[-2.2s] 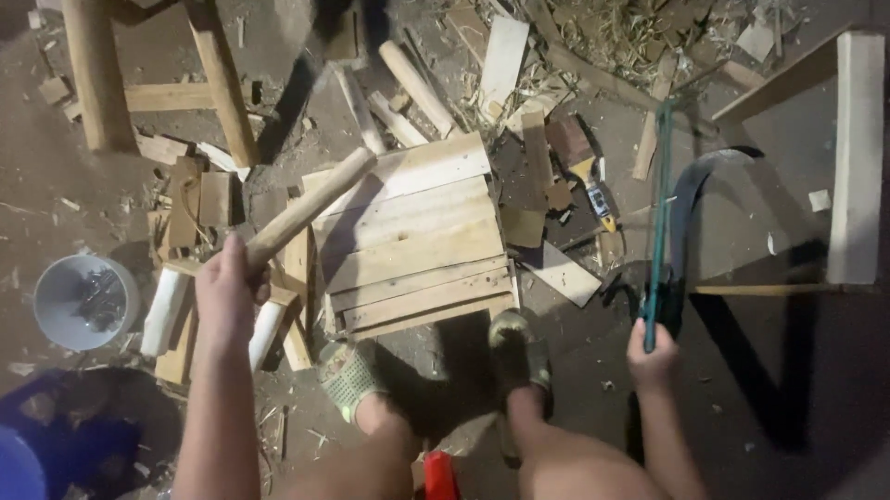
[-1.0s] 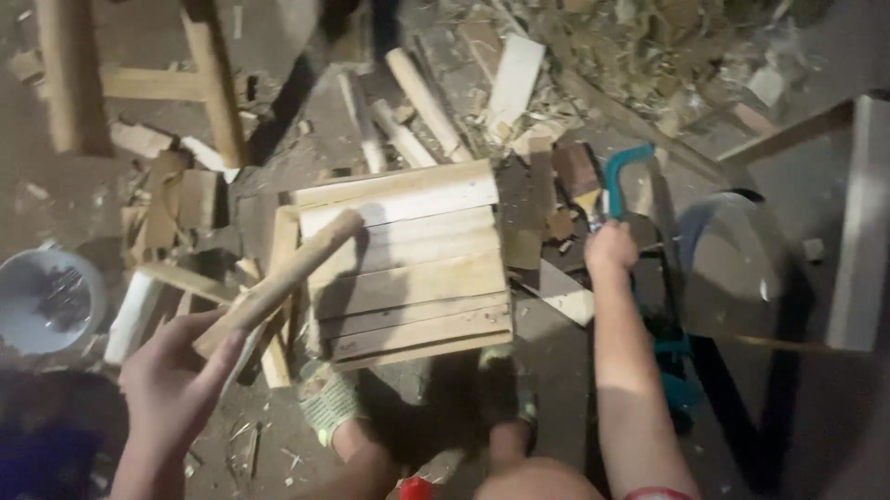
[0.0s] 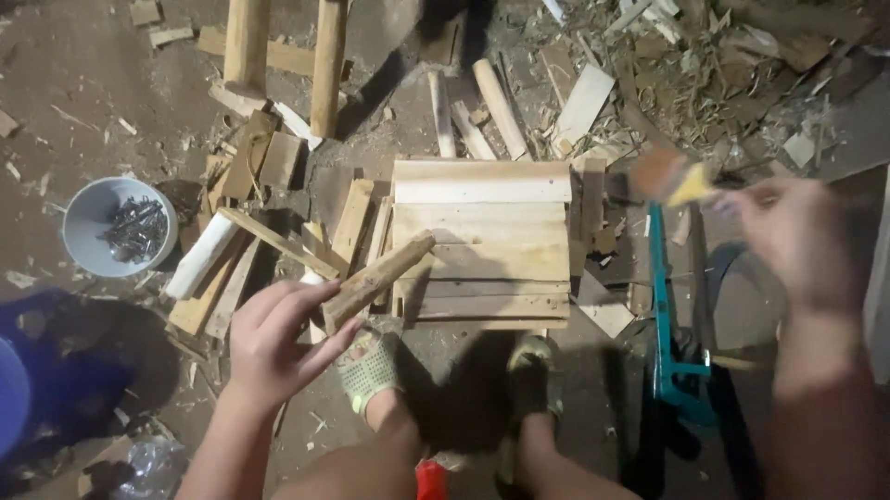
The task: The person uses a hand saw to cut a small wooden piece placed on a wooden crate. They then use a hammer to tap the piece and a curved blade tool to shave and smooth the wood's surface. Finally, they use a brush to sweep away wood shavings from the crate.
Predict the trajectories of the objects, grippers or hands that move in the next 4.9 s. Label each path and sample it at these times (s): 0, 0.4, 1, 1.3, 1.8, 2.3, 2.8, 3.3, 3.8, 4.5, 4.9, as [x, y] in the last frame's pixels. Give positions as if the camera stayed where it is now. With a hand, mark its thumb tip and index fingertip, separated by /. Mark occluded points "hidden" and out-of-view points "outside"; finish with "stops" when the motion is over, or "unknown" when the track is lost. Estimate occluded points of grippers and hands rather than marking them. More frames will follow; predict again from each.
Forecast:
round wooden stick: [378, 279] [385, 278] [386, 266] [372, 259] [357, 258] [359, 262] [362, 264] [364, 261] [374, 265] [596, 327] [593, 330]
yellow-handled paintbrush: [684, 183] [472, 216] [516, 238] [694, 272] [589, 284] [605, 277] [610, 272] [617, 273] [623, 300] hidden hidden
left hand: [357, 320]/[335, 290] [370, 308]/[352, 277] [369, 292]/[341, 265] [355, 281]/[317, 263] [328, 275]/[292, 284] [334, 277]/[298, 270] [337, 278]/[303, 275] [343, 271]/[314, 250] [384, 273]/[367, 230] [376, 268]/[374, 248] [383, 262]/[386, 245]
right hand: [721, 197]/[740, 204] [525, 225]/[527, 219] [578, 254]/[567, 245] [752, 279]/[760, 294] [652, 303]/[642, 297] [673, 316]/[665, 304] [679, 316]/[674, 301] [681, 316]/[676, 308] [650, 340]/[653, 339] [558, 316]/[569, 305] [553, 323]/[563, 313]

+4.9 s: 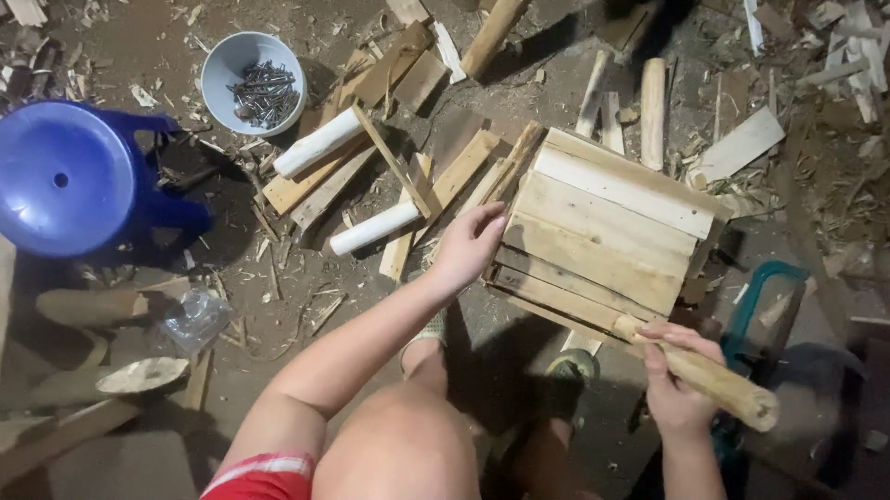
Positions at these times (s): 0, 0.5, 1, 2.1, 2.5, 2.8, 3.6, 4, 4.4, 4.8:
round wooden stick: [695, 371] [704, 370] [706, 369] [714, 374] [719, 373] [721, 374] [683, 301] [650, 266] [634, 249] [642, 272]
left hand: [504, 218]/[505, 202] [497, 214]/[502, 205] [500, 221]/[507, 205] [493, 217]/[507, 225] [484, 211]/[506, 215] [493, 223]/[496, 213] [579, 282]/[575, 308] [639, 328]/[631, 299] [601, 293]/[600, 274] [604, 288]/[604, 264]
right hand: [652, 346]/[669, 341] [664, 342]/[682, 341] [669, 345]/[686, 344] [677, 347]/[696, 345] [679, 344]/[698, 344] [680, 344]/[699, 342] [625, 315]/[649, 307] [623, 360]/[679, 292] [692, 363]/[696, 338] [646, 388]/[654, 402]

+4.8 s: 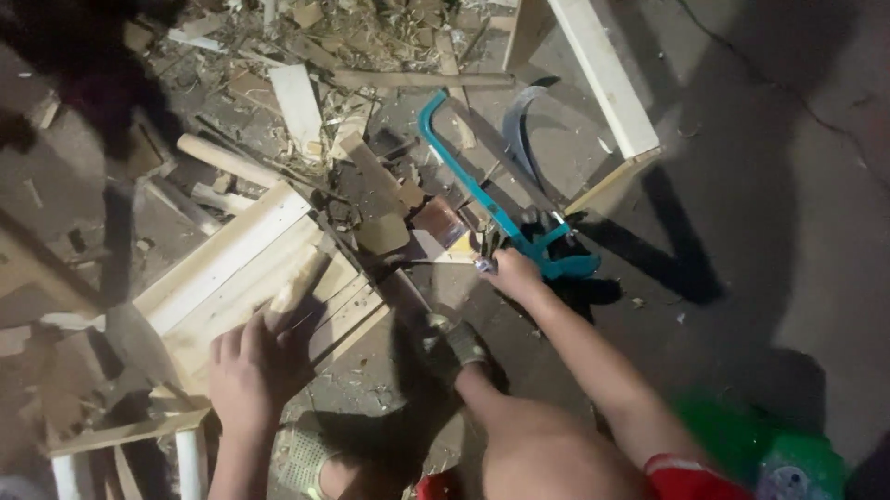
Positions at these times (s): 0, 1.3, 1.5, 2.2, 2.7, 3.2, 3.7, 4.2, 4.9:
round wooden stick: [296, 287] [279, 322] [261, 346] [244, 329] [241, 338] [259, 301] [262, 336] [247, 360] [266, 339]
sandpaper piece: [382, 233] [374, 247] [316, 235] [201, 351] [232, 277] [218, 326] [238, 270] [234, 322] [224, 337]
left hand: [288, 332]/[265, 323] [269, 389]/[234, 384] [262, 402]/[226, 399] [203, 389]/[209, 412] [213, 389]/[210, 408] [242, 382]/[235, 397] [262, 391]/[226, 392] [225, 418]/[226, 407] [255, 411]/[250, 397]
right hand: [479, 274]/[498, 271] [390, 207]/[394, 222] [344, 241]/[342, 236] [250, 354]/[248, 354] [274, 304]/[247, 296] [272, 340]/[240, 339] [284, 308]/[259, 306] [292, 321]/[264, 321] [277, 333]/[255, 335]

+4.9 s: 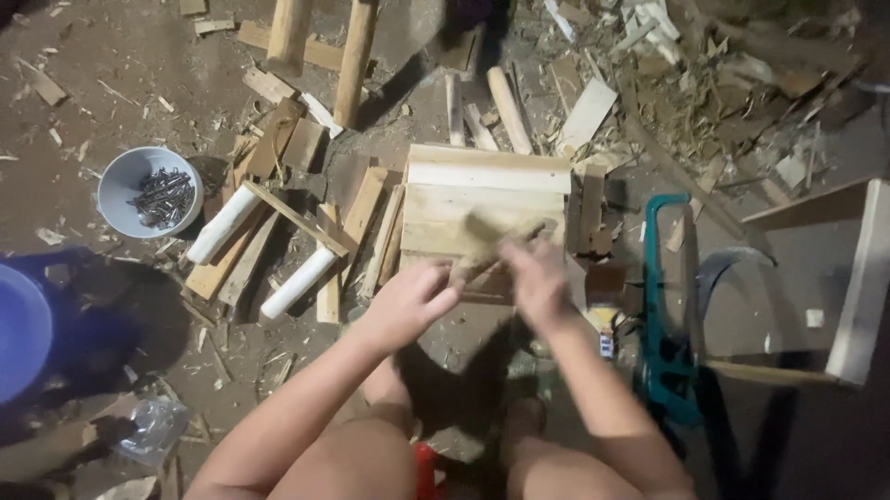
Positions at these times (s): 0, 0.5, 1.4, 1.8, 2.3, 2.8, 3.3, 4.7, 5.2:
round wooden stick: [489, 256] [491, 245] [464, 224] stops
sandpaper piece: [484, 231] [551, 215] hidden hidden hidden [543, 255] [532, 253] [519, 239] [558, 217]
flat wooden slat: [328, 271] [328, 271] [328, 271] [328, 271] [328, 271] [334, 270] [320, 282] [511, 266] [511, 276]
left hand: [457, 296]/[457, 283] [437, 283]/[436, 272] [339, 245]/[334, 253] [224, 316]/[224, 322] [247, 324]/[227, 323] [350, 326]/[319, 297] [316, 318]/[320, 332] [476, 324]/[478, 309] [455, 323]/[481, 299]
right hand: [504, 259]/[494, 247] [573, 250]/[566, 230] unknown

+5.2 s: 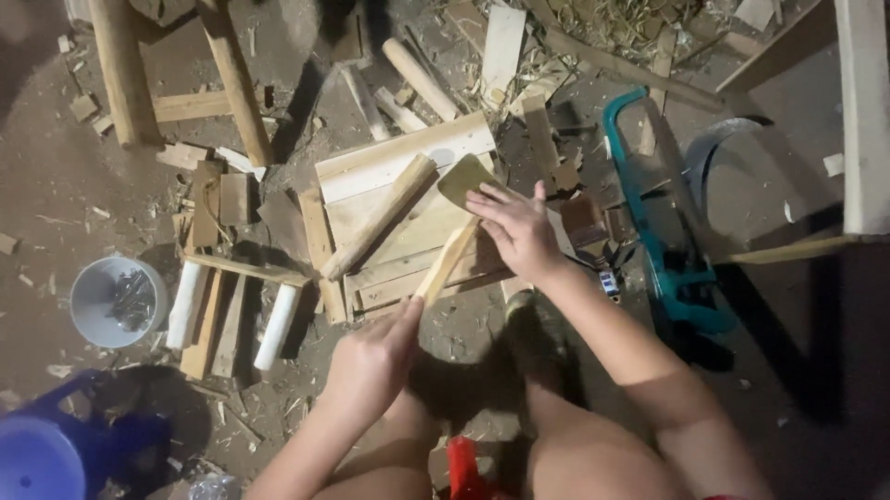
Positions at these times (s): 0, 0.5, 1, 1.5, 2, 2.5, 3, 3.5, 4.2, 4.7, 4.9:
sandpaper piece: [469, 183] [503, 192] [446, 224] [599, 218] [581, 274] [581, 288] stops
flat wooden slat: [446, 261] [442, 258] [434, 263] [440, 235] [461, 186] [458, 175] [472, 166] [459, 168] [483, 172] [485, 165] [489, 165]
curved sickle blade: [694, 194] [694, 194] [694, 194] [694, 194] [694, 194] [694, 194] [694, 194] [693, 197] [691, 207] [679, 176] [609, 139]
left hand: [401, 332]/[416, 300] [394, 318]/[398, 294] [404, 328]/[380, 275] [386, 302]/[376, 270] [409, 263]/[401, 220] [402, 253]/[414, 203] [475, 203]/[436, 183] [421, 201]/[426, 197] [449, 206]/[450, 199] stops
right hand: [481, 220]/[468, 210] [526, 218]/[513, 207] [454, 270]/[438, 255] [622, 212]/[615, 214] [603, 257]/[601, 262] [625, 287]/[629, 283] [692, 354]/[696, 361] [673, 335]/[686, 346] [704, 344]/[722, 349] [667, 314]/[686, 324] [638, 297]/[661, 299]

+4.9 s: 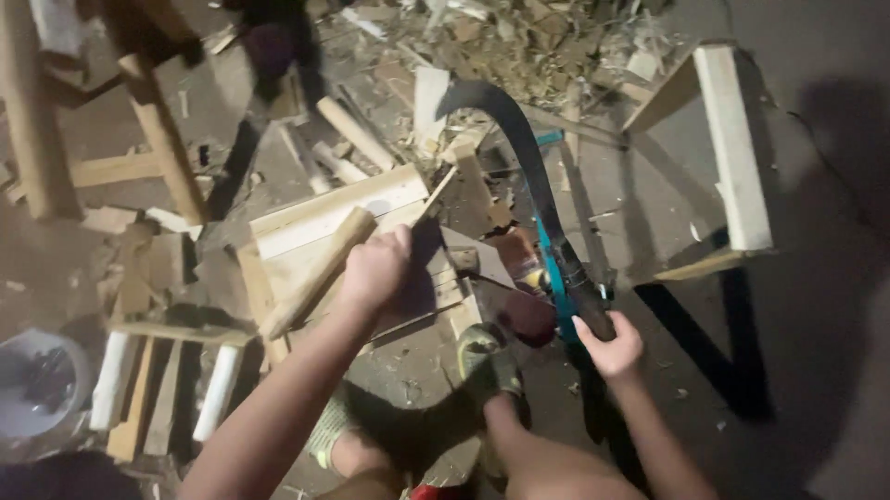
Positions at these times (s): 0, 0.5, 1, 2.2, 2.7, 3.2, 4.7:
flat wooden slat: [426, 211] [418, 227] [429, 212] [414, 216] [411, 220] [412, 215] [408, 227]
curved sickle blade: [535, 181] [449, 185] [457, 189] [499, 157] [449, 199] [467, 198] [451, 194]
right hand: [575, 324]/[595, 323] [517, 321]/[523, 305] [528, 296]/[547, 276] [506, 282]/[532, 268] [496, 301]/[510, 309] [495, 288]/[521, 296] [489, 293]/[512, 296]

